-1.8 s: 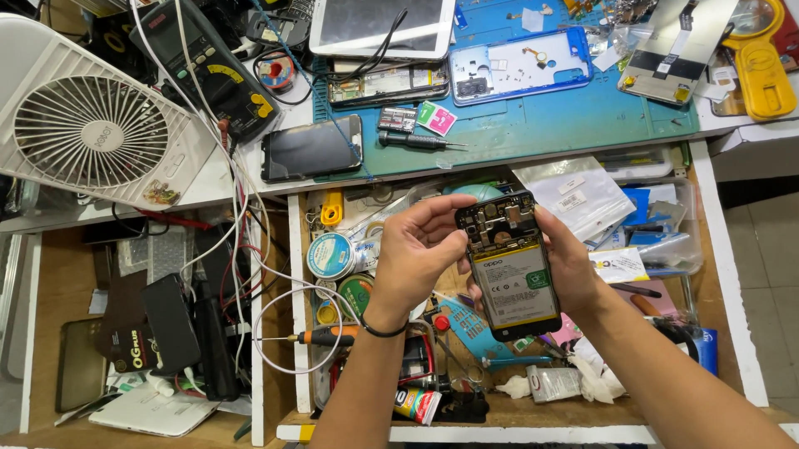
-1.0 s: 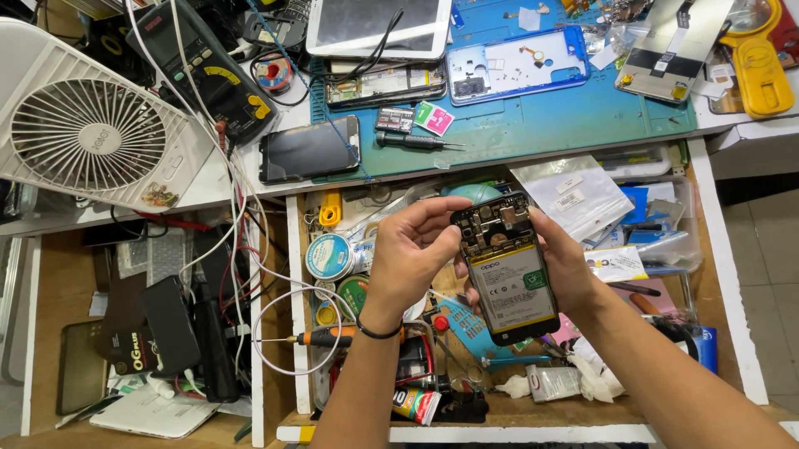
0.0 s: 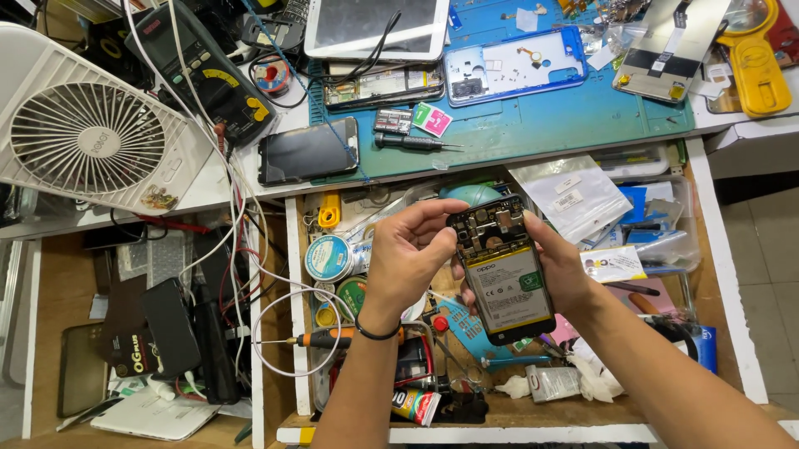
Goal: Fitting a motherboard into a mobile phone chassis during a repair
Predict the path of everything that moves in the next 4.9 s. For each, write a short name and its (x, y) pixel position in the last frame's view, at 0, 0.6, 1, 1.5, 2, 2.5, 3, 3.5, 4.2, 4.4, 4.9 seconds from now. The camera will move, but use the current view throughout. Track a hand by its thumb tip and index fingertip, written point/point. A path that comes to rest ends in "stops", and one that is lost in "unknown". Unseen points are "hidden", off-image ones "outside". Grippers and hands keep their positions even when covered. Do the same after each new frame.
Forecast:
opened black phone with exposed motherboard and battery: (502, 269) (504, 271) (500, 272) (502, 272) (489, 262) (491, 271) (493, 255) (490, 257) (491, 262) (491, 264) (487, 267)
left hand: (451, 235)/(464, 206) (445, 229)/(457, 207) (447, 230)/(459, 210) (441, 231)/(451, 213) (442, 224)/(452, 204) (444, 227)/(455, 205) (453, 238)/(458, 192) (452, 233)/(457, 204) (446, 225)/(454, 204) (444, 221)/(451, 203) (444, 228)/(449, 212)
right hand: (531, 211)/(454, 248) (527, 214)/(451, 234) (526, 218)/(453, 246) (538, 212)/(458, 243) (506, 241)/(473, 239) (493, 233)/(473, 239) (508, 212)/(486, 214) (505, 216)/(484, 217) (502, 215)/(480, 217) (501, 218)/(478, 219) (493, 232)/(471, 236)

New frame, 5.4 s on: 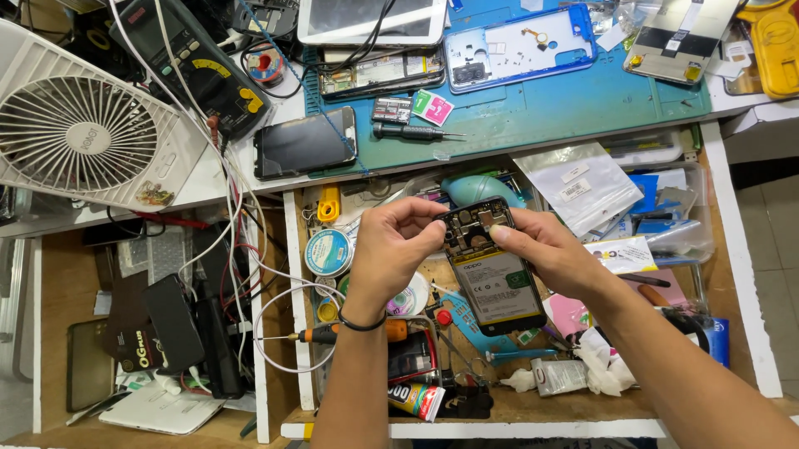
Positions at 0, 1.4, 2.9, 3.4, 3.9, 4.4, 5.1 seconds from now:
opened black phone with exposed motherboard and battery: (492, 266) (495, 278) (496, 244) stops
left hand: (444, 225)/(449, 209) (458, 229)/(463, 215) (462, 217)/(461, 184) (485, 215)/(478, 184) (487, 212)/(480, 185) (460, 221)/(464, 182) (460, 215)/(462, 188)
right hand: (497, 230)/(474, 236) (490, 244)/(465, 256) (515, 194)/(491, 193) (507, 212)/(487, 208) (510, 211)/(489, 206) (518, 197)/(494, 194) (514, 205)/(493, 203)

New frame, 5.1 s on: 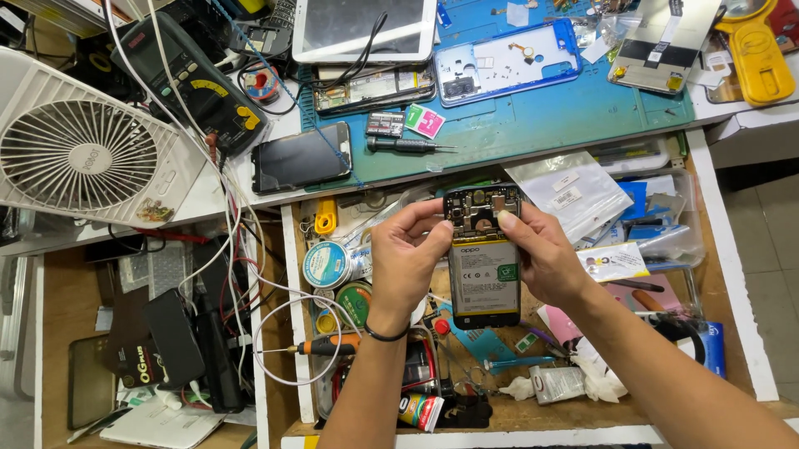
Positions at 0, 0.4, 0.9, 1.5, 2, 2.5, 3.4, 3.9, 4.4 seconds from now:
opened black phone with exposed motherboard and battery: (483, 256) (477, 261) (475, 264) (474, 268) (472, 269) (479, 249) stops
left hand: (451, 225)/(452, 199) (473, 234)/(460, 200) (469, 233)/(459, 208) (469, 237)/(456, 208) (463, 233)/(452, 204) (470, 238)/(465, 194) (468, 234)/(470, 205) stops
right hand: (504, 214)/(484, 213) (493, 226)/(474, 228) (506, 221)/(465, 217) (496, 227)/(466, 207) (484, 231)/(460, 203) (502, 211)/(487, 184) stops

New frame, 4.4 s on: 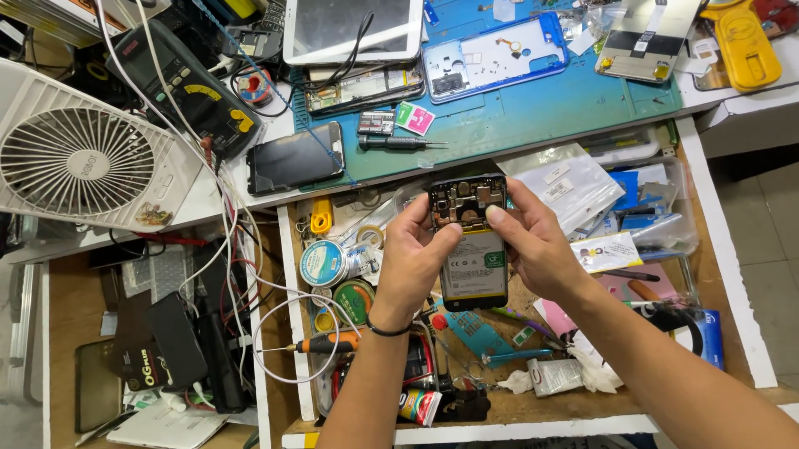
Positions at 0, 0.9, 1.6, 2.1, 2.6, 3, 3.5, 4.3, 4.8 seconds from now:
left hand: (460, 226)/(462, 195) (458, 225)/(462, 197) (464, 221)/(464, 191) (461, 226)/(463, 195) (460, 226)/(462, 196) (464, 219)/(466, 198) (467, 222)/(467, 203) (465, 230)/(467, 202) (462, 227)/(464, 211)

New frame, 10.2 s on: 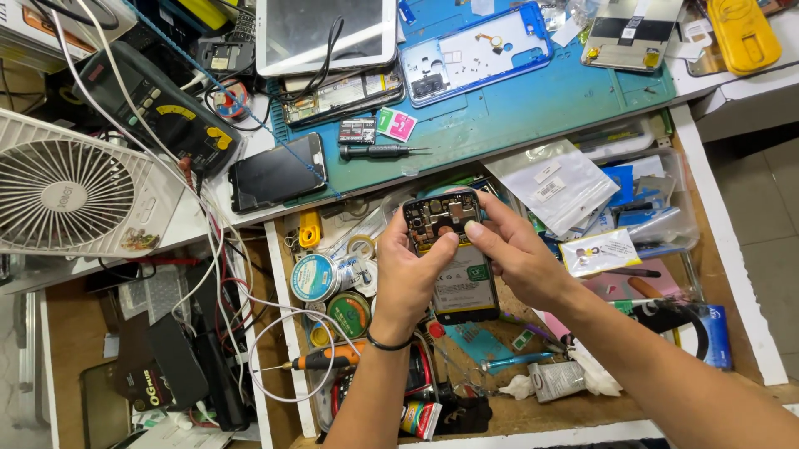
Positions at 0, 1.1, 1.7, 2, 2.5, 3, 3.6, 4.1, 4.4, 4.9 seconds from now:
left hand: (458, 233)/(447, 220) (449, 237)/(442, 221) (458, 238)/(445, 204) (451, 237)/(443, 191) (454, 239)/(441, 191) (437, 237)/(423, 187) (442, 245)/(432, 189) stops
right hand: (474, 224)/(456, 191) (475, 222)/(452, 191) (476, 211)/(454, 183) (491, 202)/(468, 178) (506, 197)/(463, 173) (495, 213)/(461, 190) (491, 211)/(471, 191) (491, 208)/(475, 190) (488, 210)/(472, 190) (482, 212)/(470, 192)

